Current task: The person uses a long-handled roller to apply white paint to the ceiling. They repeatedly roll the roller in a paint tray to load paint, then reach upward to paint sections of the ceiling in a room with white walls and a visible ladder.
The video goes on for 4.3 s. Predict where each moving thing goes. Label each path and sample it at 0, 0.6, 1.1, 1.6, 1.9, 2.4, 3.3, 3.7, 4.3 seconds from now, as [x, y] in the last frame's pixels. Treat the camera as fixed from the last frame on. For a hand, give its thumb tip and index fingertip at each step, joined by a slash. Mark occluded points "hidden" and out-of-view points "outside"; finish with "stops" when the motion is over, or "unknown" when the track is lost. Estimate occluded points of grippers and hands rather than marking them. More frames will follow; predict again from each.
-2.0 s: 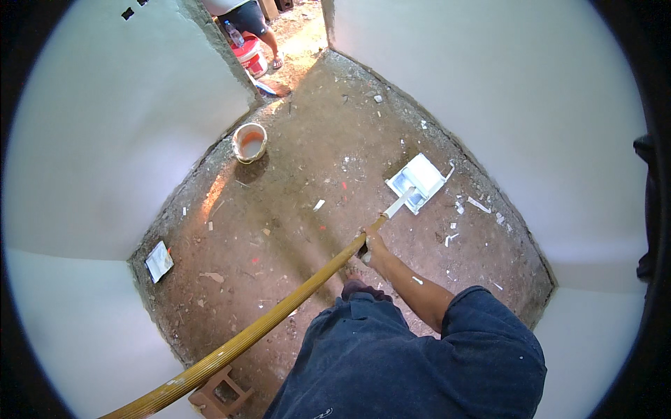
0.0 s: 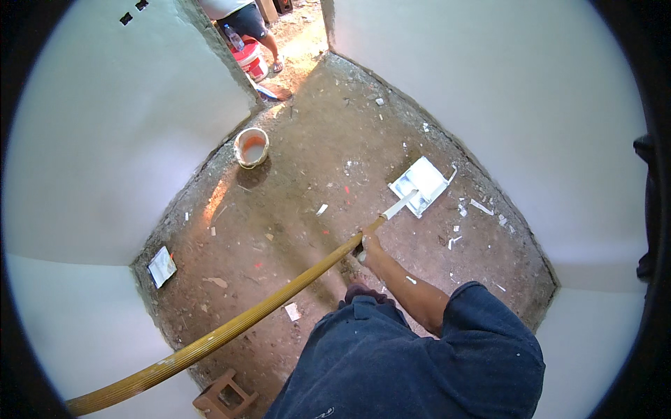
long-handled paint roller: [283, 295] [283, 305] [140, 415] outside outside hidden hidden hidden hidden
right hand: [357, 226]/[354, 231] [357, 231]/[356, 237] [151, 139]/[155, 149] [140, 201]/[148, 215] [143, 239]/[154, 254] unknown

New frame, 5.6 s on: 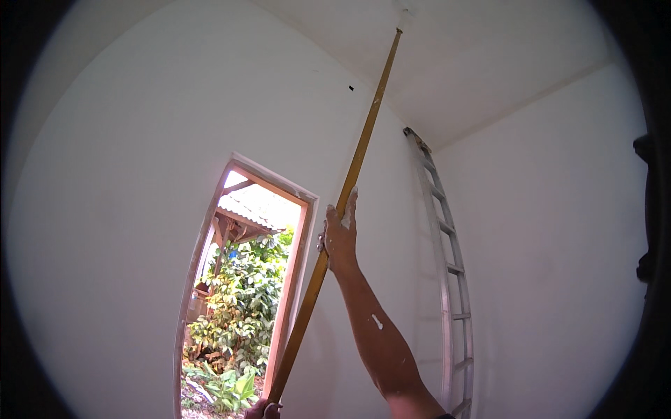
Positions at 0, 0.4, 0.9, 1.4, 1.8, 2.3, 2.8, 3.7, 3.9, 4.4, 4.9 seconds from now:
long-handled paint roller: [343, 201] [319, 200] [312, 206] [318, 215] [313, 216] [306, 220] [302, 220] [309, 208] [310, 201] [319, 187] [310, 224]
left hand: [273, 404]/[280, 408] [261, 387]/[263, 381] [265, 383]/[271, 387] [282, 388]/[291, 395] [286, 385]/[292, 391] [280, 378]/[288, 386] [267, 375]/[270, 377] [256, 363]/[258, 362] [253, 361]/[254, 355] [251, 350]/[255, 352] [237, 399]/[249, 395]
right hand: [329, 208]/[356, 193] [312, 199]/[336, 187] [303, 211]/[324, 197] [308, 216]/[328, 199] [304, 215]/[321, 200] [298, 216]/[303, 210] [293, 223]/[311, 208] [300, 209]/[323, 194] [302, 202]/[324, 188] [310, 185]/[339, 171] [318, 186]/[368, 163]

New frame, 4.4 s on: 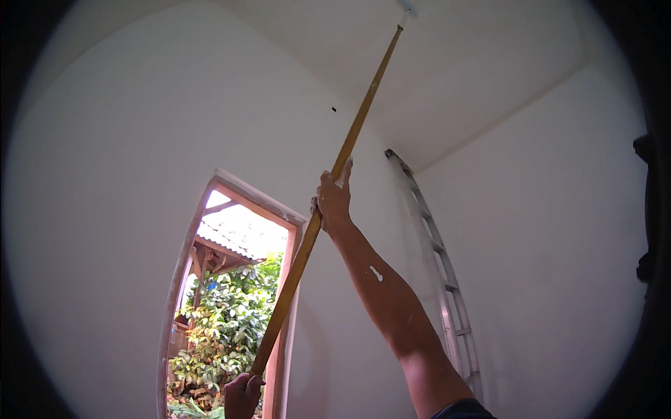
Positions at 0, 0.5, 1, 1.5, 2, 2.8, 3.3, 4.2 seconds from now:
long-handled paint roller: [335, 174] [374, 170] [453, 306] [372, 270] [317, 286] [298, 292] [296, 292] [309, 283]
left hand: [255, 379]/[260, 381] outside outside outside outside outside outside [269, 418]/outside
right hand: [323, 175]/[350, 162] [359, 148]/[403, 132] [425, 84]/[481, 68] [382, 171]/[423, 141] [312, 277]/[351, 256] [293, 288]/[314, 271] [291, 286]/[310, 269] [302, 281]/[322, 265]

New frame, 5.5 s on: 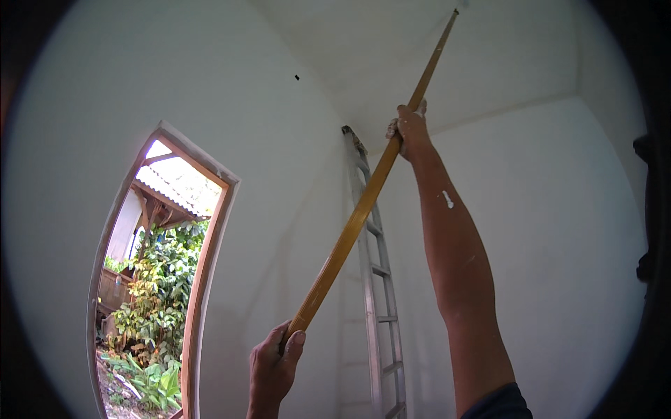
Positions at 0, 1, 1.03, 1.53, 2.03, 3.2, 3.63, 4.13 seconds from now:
long-handled paint roller: [399, 136] [293, 207] [290, 209] [263, 216] [255, 216] [398, 166] [382, 177] [347, 219]
left hand: [300, 333]/[294, 325] [247, 358]/[252, 365] [246, 358]/[250, 366] [237, 355]/[241, 364] [218, 346]/[218, 350] [333, 298]/[325, 294] [318, 309]/[312, 309] [308, 350]/[307, 354]
right hand: [397, 108]/[416, 105] [289, 208]/[312, 194] [286, 210]/[308, 196] [258, 218]/[277, 205] [249, 216]/[267, 205] [400, 134]/[406, 132] [380, 149]/[386, 147] [341, 218]/[358, 207]

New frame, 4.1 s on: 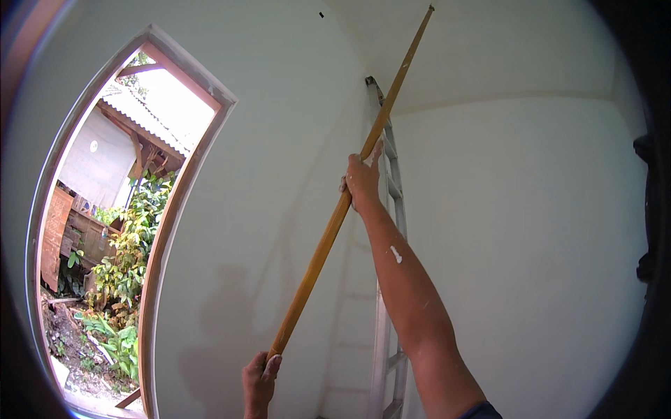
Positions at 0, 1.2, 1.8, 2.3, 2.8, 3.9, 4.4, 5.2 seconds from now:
long-handled paint roller: [363, 159] [277, 184] [325, 171] [434, 114] [459, 64] [231, 117] [211, 125] [221, 121]
left hand: [277, 356]/[276, 360] [230, 348]/[232, 350] [248, 345]/[248, 349] [303, 347]/[301, 353] [280, 328]/[278, 332] [144, 351]/[155, 354] [141, 347]/[152, 353] [137, 328]/[144, 334]
right hand: [353, 158]/[380, 147] [273, 183]/[297, 169] [315, 171]/[344, 158] [413, 111]/[433, 107] [450, 42]/[429, 47] [224, 122]/[262, 104] [207, 134]/[240, 116] [214, 124]/[249, 106]

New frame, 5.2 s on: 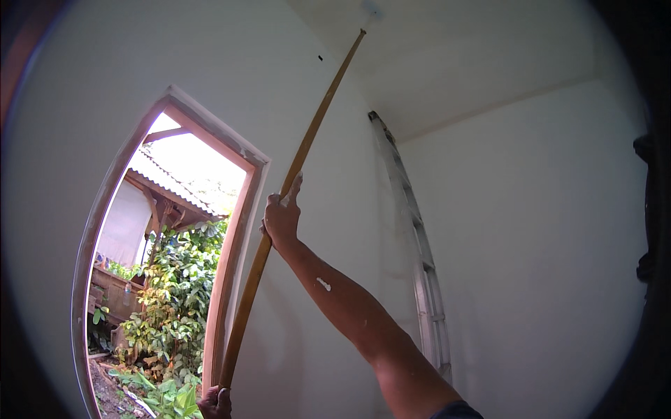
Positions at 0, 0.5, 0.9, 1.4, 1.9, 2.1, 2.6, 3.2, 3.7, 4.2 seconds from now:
long-handled paint roller: [283, 195] [371, 101] [494, 45] [551, 8] [461, 53] [425, 61] [321, 117] [265, 134] [266, 156] [289, 100]
left hand: [221, 389]/[225, 392] [239, 369]/[245, 368] [402, 417]/[386, 407] [609, 307]/[550, 281] outside outside outside outside [196, 408]/[194, 401] [187, 416]/[186, 405]
right hand: [273, 197]/[302, 176] [350, 103]/[382, 95] [440, 54]/[443, 43] [512, 7]/[515, 13] [413, 70]/[409, 65] [389, 71]/[421, 63] [304, 134]/[341, 117] [259, 152]/[295, 136] [257, 165]/[291, 145] [275, 110]/[298, 109]

